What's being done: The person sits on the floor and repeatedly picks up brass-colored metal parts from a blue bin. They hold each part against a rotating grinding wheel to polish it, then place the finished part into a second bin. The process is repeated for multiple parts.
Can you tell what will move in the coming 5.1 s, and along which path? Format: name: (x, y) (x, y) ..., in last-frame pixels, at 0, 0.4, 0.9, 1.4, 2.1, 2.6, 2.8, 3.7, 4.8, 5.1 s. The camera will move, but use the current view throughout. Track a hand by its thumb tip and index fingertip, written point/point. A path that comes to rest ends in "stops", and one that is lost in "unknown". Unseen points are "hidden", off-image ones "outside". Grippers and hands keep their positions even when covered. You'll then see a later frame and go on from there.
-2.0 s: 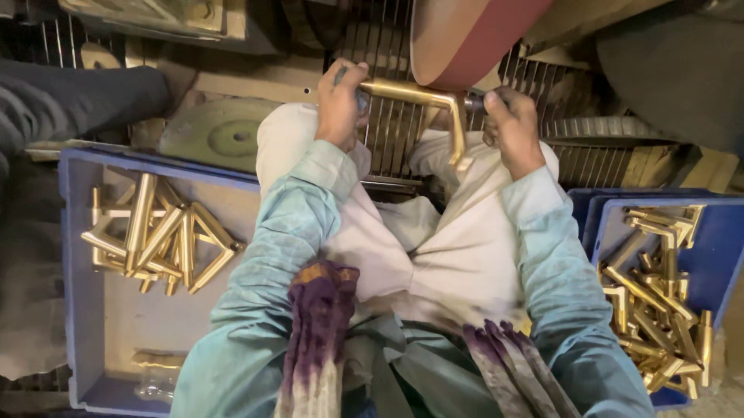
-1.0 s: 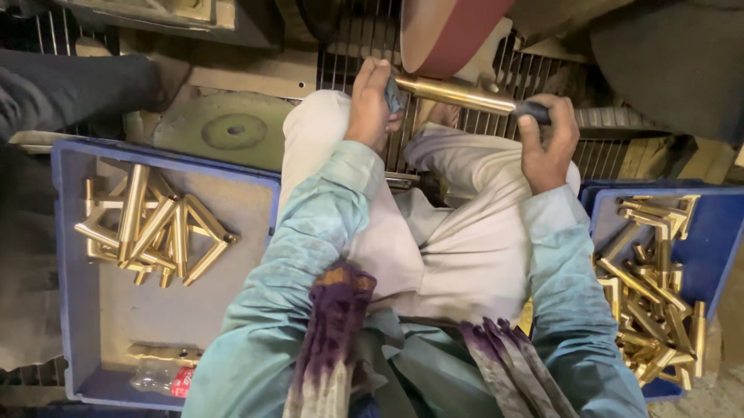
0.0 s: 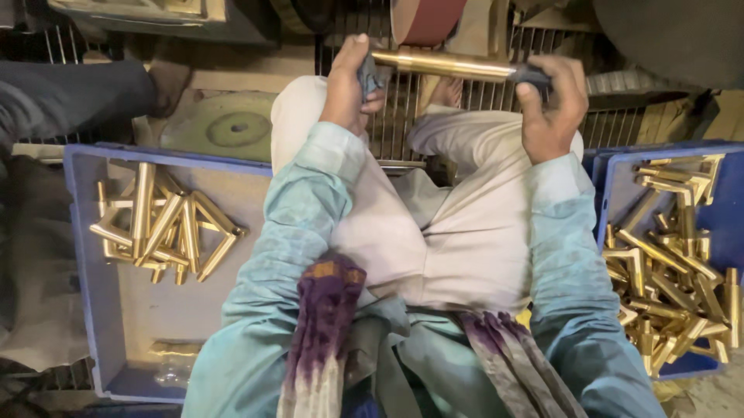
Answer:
L-shaped brass part: (449, 65) (440, 76) (439, 68) (432, 76) (422, 77) (404, 84) (404, 145) (266, 205) (236, 225) (227, 238)
black-handled metal holding tool: (531, 77) (520, 80) (523, 73) (500, 77) (501, 84) (495, 103) (484, 188) (529, 215) (446, 177) (437, 211)
small gray cloth pad: (370, 75) (370, 79) (367, 77) (362, 80) (352, 80) (332, 85) (323, 115) (167, 244) (202, 278) (198, 277)
left hand: (361, 40)/(366, 55) (360, 47)/(367, 59) (357, 38)/(362, 51) (353, 50)/(361, 62) (342, 47)/(353, 59) (325, 39)/(327, 52) (337, 94)/(332, 93) (144, 210)/(146, 209) (213, 261)/(202, 273) (215, 254)/(203, 260)
right hand: (513, 88)/(527, 69) (510, 76)/(509, 78) (516, 69)/(518, 60) (504, 64)/(500, 76) (494, 83)/(496, 72) (484, 103)/(484, 90) (469, 198)/(480, 171) (532, 227)/(510, 233) (459, 181)/(443, 174) (443, 205)/(418, 189)

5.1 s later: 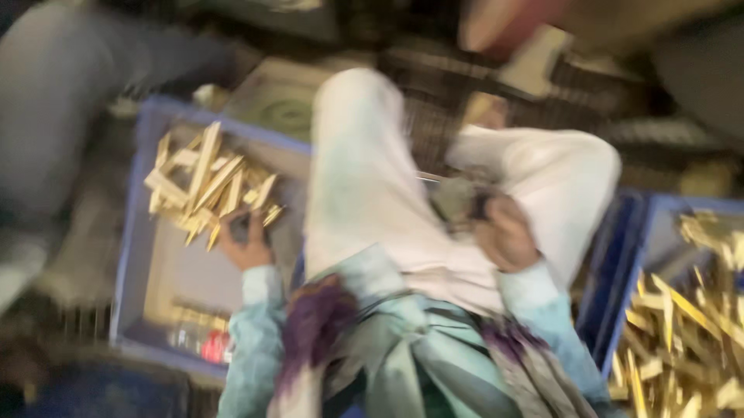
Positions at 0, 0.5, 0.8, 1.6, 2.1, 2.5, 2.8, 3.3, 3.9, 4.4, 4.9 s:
L-shaped brass part: hidden hidden hidden outside (494, 199) (455, 150) (461, 152) (463, 161) (520, 195) (497, 160) (486, 56)
black-handled metal holding tool: (484, 207) (551, 210) (705, 248) (742, 316) (564, 225) (537, 198) (538, 196) (533, 203) (597, 235) (590, 185) (562, 75)
small gray cloth pad: (239, 228) (406, 170) (412, 162) (425, 169) (495, 186) (445, 172) (449, 175) (456, 185) (446, 154) (409, 143) (417, 62)
left hand: (259, 211)/(247, 213) (424, 172)/(417, 162) (431, 165)/(424, 156) (446, 173)/(440, 167) (485, 197)/(504, 176) (452, 137)/(456, 140) (459, 141)/(462, 146) (481, 165)/(475, 155) (462, 161)/(467, 137) (430, 128)/(428, 132) (426, 24)/(421, 36)
right hand: (492, 201)/(468, 183) (528, 206)/(531, 201) (694, 234)/(702, 233) (729, 294)/(726, 288) (569, 211)/(544, 206) (525, 203)/(546, 190) (525, 204)/(537, 186) (532, 199)/(520, 192) (606, 236)/(579, 222) (580, 195)/(584, 177) (555, 86)/(566, 69)

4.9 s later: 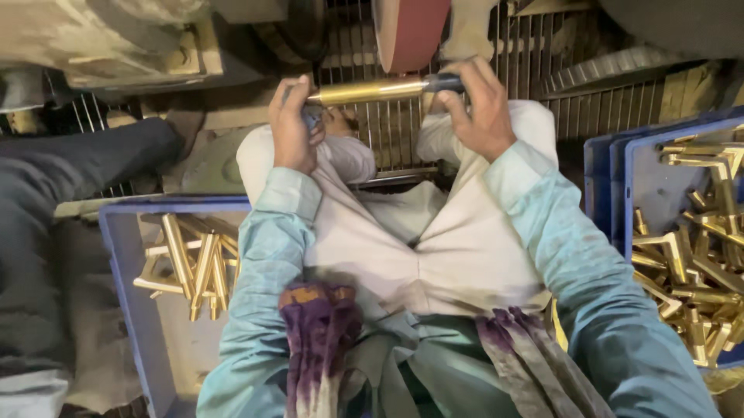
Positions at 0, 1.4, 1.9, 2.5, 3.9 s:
right hand: (444, 95)/(446, 77) (433, 73)/(433, 76) (443, 87)/(444, 77) (446, 80)/(449, 68) (448, 87)/(452, 82)

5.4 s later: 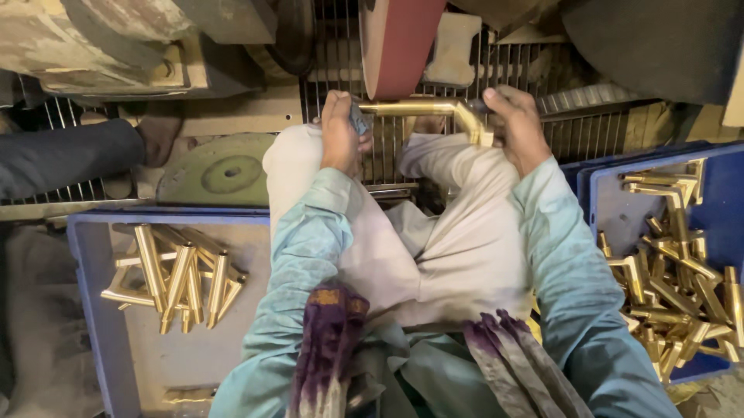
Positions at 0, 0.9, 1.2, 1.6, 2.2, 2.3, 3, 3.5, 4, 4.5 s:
L-shaped brass part: (421, 108) (408, 117) (407, 111) (403, 112) (401, 99) (399, 104) (371, 162) (163, 255) (227, 279) (255, 281)
black-handled metal holding tool: (486, 106) (474, 114) (475, 108) (475, 110) (477, 99) (473, 105) (455, 194) (472, 216) (433, 208) (426, 207)
small gray cloth pad: (359, 118) (344, 127) (341, 122) (335, 124) (328, 117) (329, 122) (291, 149) (116, 321) (210, 335) (245, 332)
left hand: (347, 96)/(351, 103) (333, 102)/(339, 109) (328, 97)/(337, 105) (322, 98)/(331, 106) (309, 92)/(323, 98) (310, 93)/(323, 99) (304, 128)/(299, 134) (75, 303)/(83, 302) (206, 317)/(198, 321) (253, 313)/(247, 321)
right hand: (490, 93)/(491, 105) (472, 106)/(471, 110) (476, 102)/(472, 102) (470, 111)/(470, 102) (468, 112)/(477, 95) (467, 111)/(474, 96) (443, 198)/(444, 177) (483, 217)/(461, 208) (441, 206)/(426, 203) (431, 212)/(420, 205)

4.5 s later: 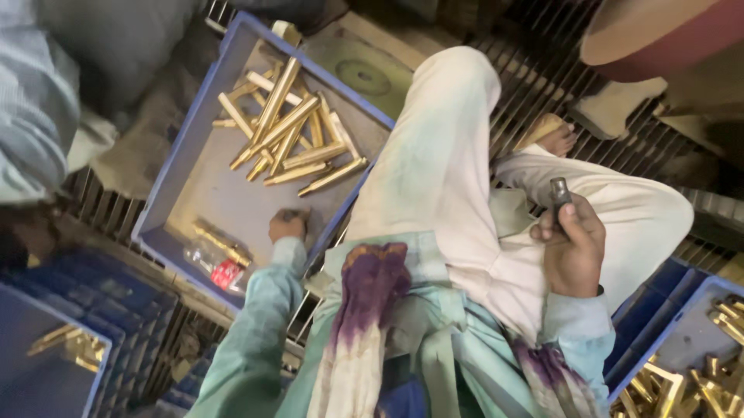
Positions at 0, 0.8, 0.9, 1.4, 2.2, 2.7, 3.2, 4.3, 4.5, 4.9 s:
L-shaped brass part: hidden outside outside outside outside outside (590, 193) (572, 143) stops
black-handled metal holding tool: (563, 200) (600, 238) (651, 267) (717, 336) (669, 307) (718, 387) (549, 266) (551, 212) (549, 223) (549, 221)
small gray cloth pad: (292, 217) (479, 164) (478, 169) (488, 168) (493, 166) (504, 170) (503, 193) (503, 165) (504, 169) (506, 162)
left hand: (308, 206)/(298, 209) (499, 177)/(496, 165) (497, 179)/(496, 167) (506, 167)/(503, 161) (510, 162)/(506, 157) (522, 179)/(520, 173) (524, 152)/(544, 171) (521, 130)/(522, 132) (528, 137)/(527, 138) (542, 155)/(532, 145)
right hand: (566, 206)/(556, 196) (580, 224)/(586, 223) (642, 246)/(650, 246) (713, 318)/(706, 323) (668, 300)/(672, 318) (712, 363)/(715, 360) (524, 261)/(532, 243) (554, 205)/(549, 183) (561, 202)/(543, 184) (562, 199)/(543, 184)

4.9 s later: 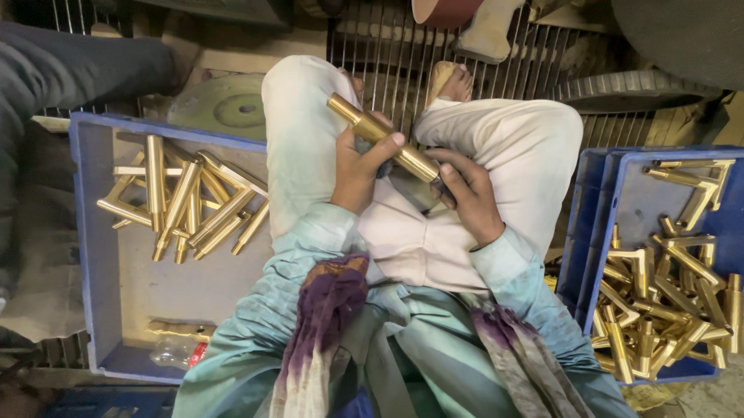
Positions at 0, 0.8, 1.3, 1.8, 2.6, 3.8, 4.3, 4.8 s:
L-shaped brass part: (388, 142) (388, 141) (387, 143) (380, 143) (371, 139) (424, 158) (436, 149) (435, 93)
black-handled metal holding tool: (445, 188) (442, 186) (441, 187) (437, 191) (439, 171) (500, 174) (507, 157) (498, 103)
small gray cloth pad: (374, 158) (375, 157) (376, 160) (375, 165) (368, 162) (343, 138) (349, 140) (333, 109)
left hand: (400, 138)/(391, 130) (396, 129)/(390, 127) (392, 128)/(388, 136) (382, 126)/(379, 127) (366, 125)/(365, 125) (361, 124)/(360, 114) (375, 128)/(371, 132) (336, 70)/(336, 83)
right hand: (444, 165)/(426, 155) (441, 168)/(425, 158) (419, 186)/(424, 154) (430, 178)/(420, 153) (455, 159)/(438, 185) (503, 166)/(484, 169) (506, 162)/(506, 142) (492, 114)/(496, 94)

